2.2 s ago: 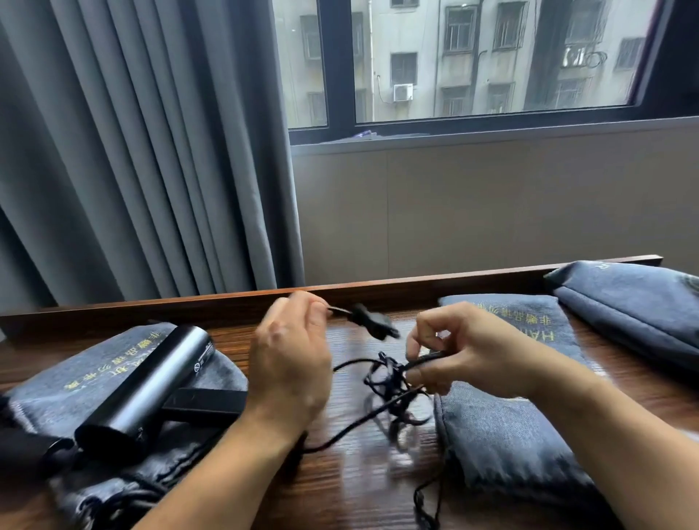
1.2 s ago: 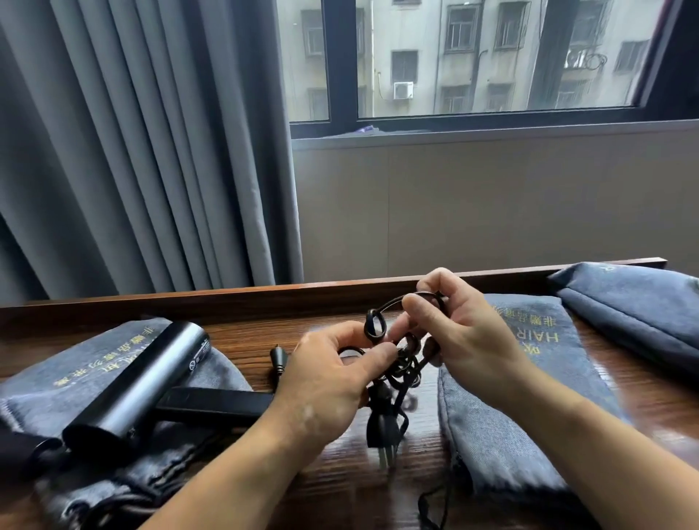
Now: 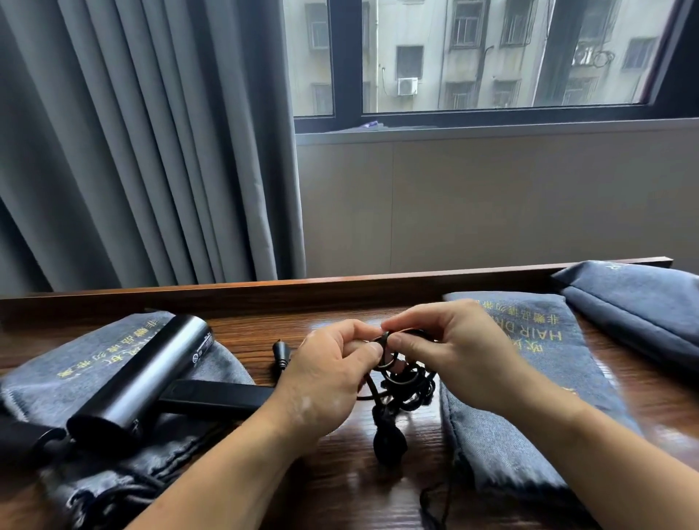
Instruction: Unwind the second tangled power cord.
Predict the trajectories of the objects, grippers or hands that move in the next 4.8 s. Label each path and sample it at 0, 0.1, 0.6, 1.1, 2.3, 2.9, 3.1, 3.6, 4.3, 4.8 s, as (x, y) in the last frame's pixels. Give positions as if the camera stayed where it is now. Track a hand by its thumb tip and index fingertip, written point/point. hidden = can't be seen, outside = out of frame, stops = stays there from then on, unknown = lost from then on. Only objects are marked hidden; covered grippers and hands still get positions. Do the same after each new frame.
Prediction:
black hair dryer power cord with plug: (402, 380) (400, 382) (395, 392) (384, 385) (415, 376) (423, 372) (424, 372) (424, 363) (436, 357) (415, 356)
left hand: (378, 343)/(392, 337) (376, 350)/(388, 343) (359, 337)/(378, 328) (333, 318)/(346, 326) (398, 345)/(405, 332) (366, 303)/(387, 310) (378, 335)/(411, 320) (414, 350)/(400, 340) (435, 348)/(423, 338) (350, 283)/(337, 304)
right hand: (388, 339)/(378, 331) (384, 344)/(378, 338) (380, 357)/(401, 350) (374, 358)/(396, 350) (402, 355)/(407, 345) (434, 313)/(426, 326) (422, 338)/(421, 336) (439, 316)/(440, 313) (428, 322)/(437, 320) (456, 317)/(471, 326)

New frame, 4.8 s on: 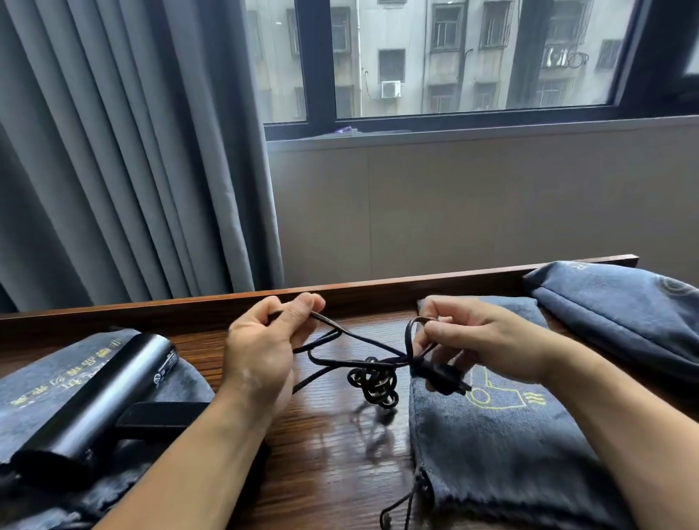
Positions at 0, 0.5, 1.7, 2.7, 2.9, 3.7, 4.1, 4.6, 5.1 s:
black hair dryer power cord with plug: (377, 369) (401, 387) (404, 380) (409, 364) (408, 352) (394, 350) (400, 349) (413, 337) (413, 347)
left hand: (311, 296)/(296, 319) (408, 372)/(406, 362) (512, 481)/(529, 407) (369, 348)/(376, 344) (381, 346)/(366, 345) (368, 317)/(367, 323) (358, 342)/(388, 341) (366, 336)/(385, 358) (379, 353)/(396, 354)
right hand: (418, 327)/(434, 335) (414, 328)/(436, 326) (434, 298)/(417, 292) (406, 334)/(406, 331) (434, 287)/(434, 296) (400, 330)/(385, 314) (403, 319)/(401, 318) (422, 311)/(424, 312) (420, 324)/(420, 322)

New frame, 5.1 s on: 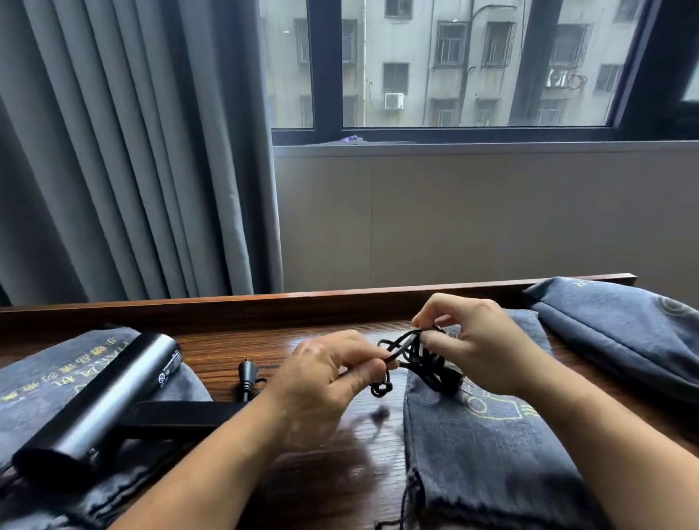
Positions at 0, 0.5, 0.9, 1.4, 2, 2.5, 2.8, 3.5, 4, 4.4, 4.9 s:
black hair dryer power cord with plug: (415, 356) (408, 358) (406, 361) (409, 348) (403, 368) (410, 357) (408, 364) (409, 347) (401, 340) (400, 344) (403, 348)
left hand: (382, 361)/(398, 363) (376, 351)/(393, 347) (388, 340)/(388, 357) (355, 317)/(352, 326) (426, 383)/(386, 353) (376, 352)/(397, 333) (376, 363)/(378, 377) (381, 354)/(366, 331) (349, 368)/(338, 388) (371, 337)/(348, 368) (392, 345)/(373, 350)
right hand: (422, 334)/(422, 332) (416, 342)/(413, 337) (417, 341)/(423, 339) (432, 324)/(444, 326) (403, 336)/(411, 337) (420, 317)/(430, 318) (424, 319)/(434, 323) (427, 309)/(439, 314) (428, 306)/(438, 311) (440, 307)/(449, 312) (428, 309)/(438, 311)

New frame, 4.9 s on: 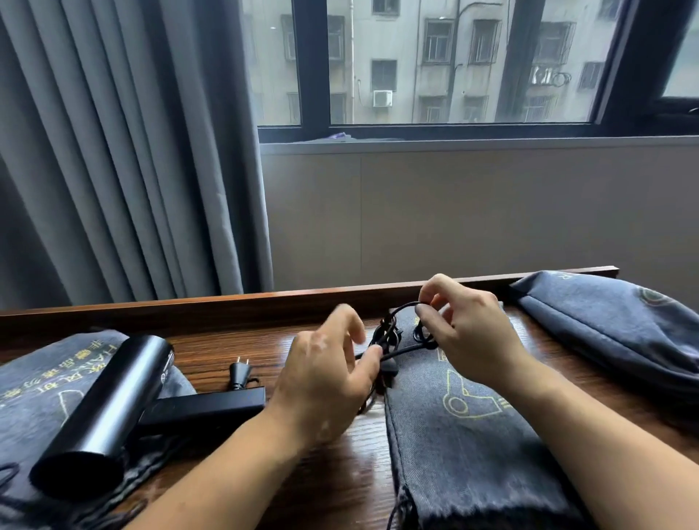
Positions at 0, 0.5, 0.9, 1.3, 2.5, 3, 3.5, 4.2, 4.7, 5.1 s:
black hair dryer power cord with plug: (393, 344) (400, 355) (376, 369) (368, 373) (374, 364) (362, 371) (380, 361) (405, 355) (368, 339) (362, 355)
left hand: (381, 341)/(362, 347) (405, 355)/(378, 379) (334, 289)/(342, 330) (322, 300)/(336, 325) (331, 306)/(348, 327) (330, 302)/(351, 322) (323, 296)/(326, 319) (384, 399)/(382, 363) (344, 332)/(351, 333) (354, 339)/(346, 361)
right hand: (417, 305)/(427, 307) (413, 310)/(420, 315) (420, 325)/(426, 332) (419, 331)/(413, 313) (465, 321)/(442, 323) (360, 399)/(358, 355) (416, 330)/(383, 314) (438, 287)/(420, 278) (404, 315)/(403, 321) (399, 332)/(403, 302)

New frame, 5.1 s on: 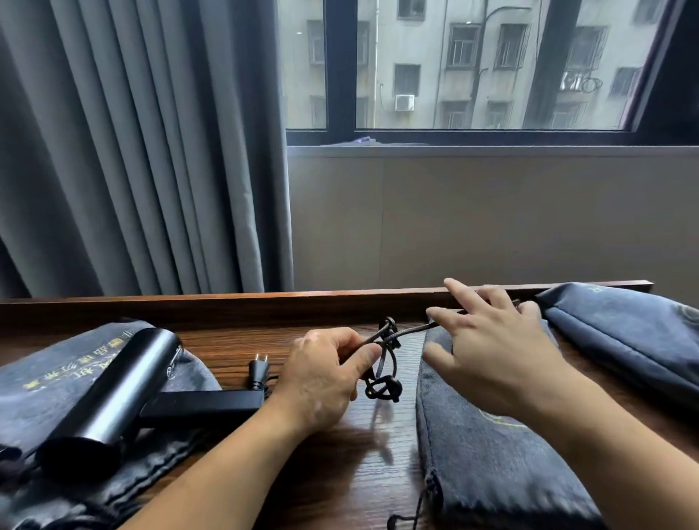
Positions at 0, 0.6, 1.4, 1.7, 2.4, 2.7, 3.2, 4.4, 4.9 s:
black hair dryer power cord with plug: (384, 358) (390, 369) (404, 362) (408, 355) (383, 390) (386, 387) (411, 391) (402, 370) (403, 369)
left hand: (377, 342)/(368, 364) (384, 333)/(384, 355) (327, 350)/(337, 345) (399, 351)/(400, 328) (387, 350)/(402, 334) (387, 345)/(377, 330) (380, 341)/(406, 333) (354, 302)/(333, 310) (319, 316)/(318, 313)
right hand: (423, 338)/(427, 308) (385, 353)/(403, 360) (411, 331)/(404, 330) (405, 325)/(399, 322) (387, 350)/(386, 325) (388, 354)/(383, 345) (401, 349)/(409, 341) (417, 331)/(425, 326) (412, 340)/(421, 336)

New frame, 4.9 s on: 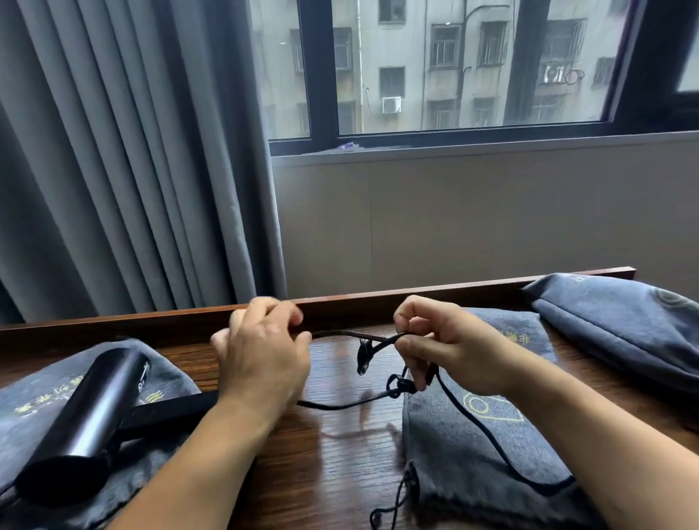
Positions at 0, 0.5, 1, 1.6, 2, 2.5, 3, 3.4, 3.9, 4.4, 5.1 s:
black hair dryer power cord with plug: (391, 369) (381, 367) (385, 368) (384, 380) (376, 380) (381, 388) (377, 364) (378, 357) (381, 359) (403, 350) (371, 385)
left hand: (307, 323)/(306, 319) (356, 314)/(356, 326) (329, 340)/(354, 322) (374, 333)/(383, 333) (267, 292)/(269, 311) (372, 338)/(376, 318) (284, 285)/(282, 307) (313, 299)/(309, 325) (407, 402)/(381, 416) (409, 355)/(407, 343) (379, 350)/(387, 332)
right hand: (397, 341)/(406, 336) (390, 342)/(397, 334) (393, 329)/(403, 326) (389, 320)/(400, 317) (403, 344)/(412, 340) (399, 348)/(405, 340) (420, 315)/(431, 320) (426, 308)/(432, 315) (422, 309)/(429, 311) (419, 311)/(421, 304) (379, 347)/(364, 317)

